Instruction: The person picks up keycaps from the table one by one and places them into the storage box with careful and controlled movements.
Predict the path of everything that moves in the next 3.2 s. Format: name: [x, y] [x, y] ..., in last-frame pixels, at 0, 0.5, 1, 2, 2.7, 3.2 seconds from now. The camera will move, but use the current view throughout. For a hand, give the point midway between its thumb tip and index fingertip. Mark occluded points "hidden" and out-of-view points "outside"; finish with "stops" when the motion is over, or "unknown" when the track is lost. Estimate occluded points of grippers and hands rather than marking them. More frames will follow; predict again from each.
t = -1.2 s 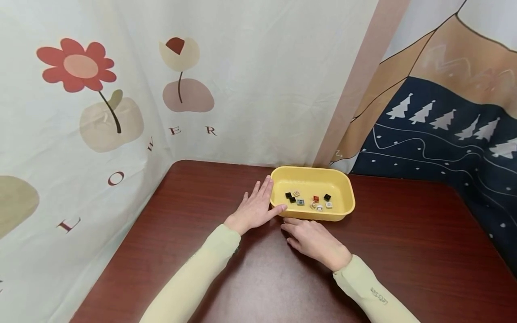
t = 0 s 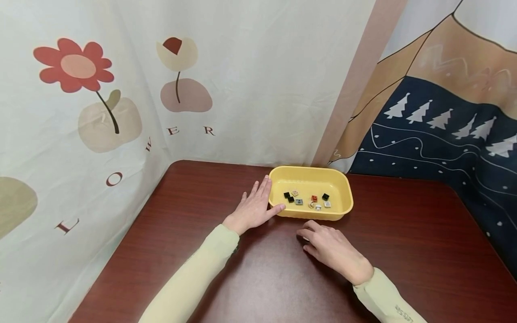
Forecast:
light gray keycap: hidden hidden [313, 228] [311, 192] [309, 199] [308, 204]
right hand: [294, 242] [301, 245] [303, 231] [303, 193] [300, 195] [305, 190]

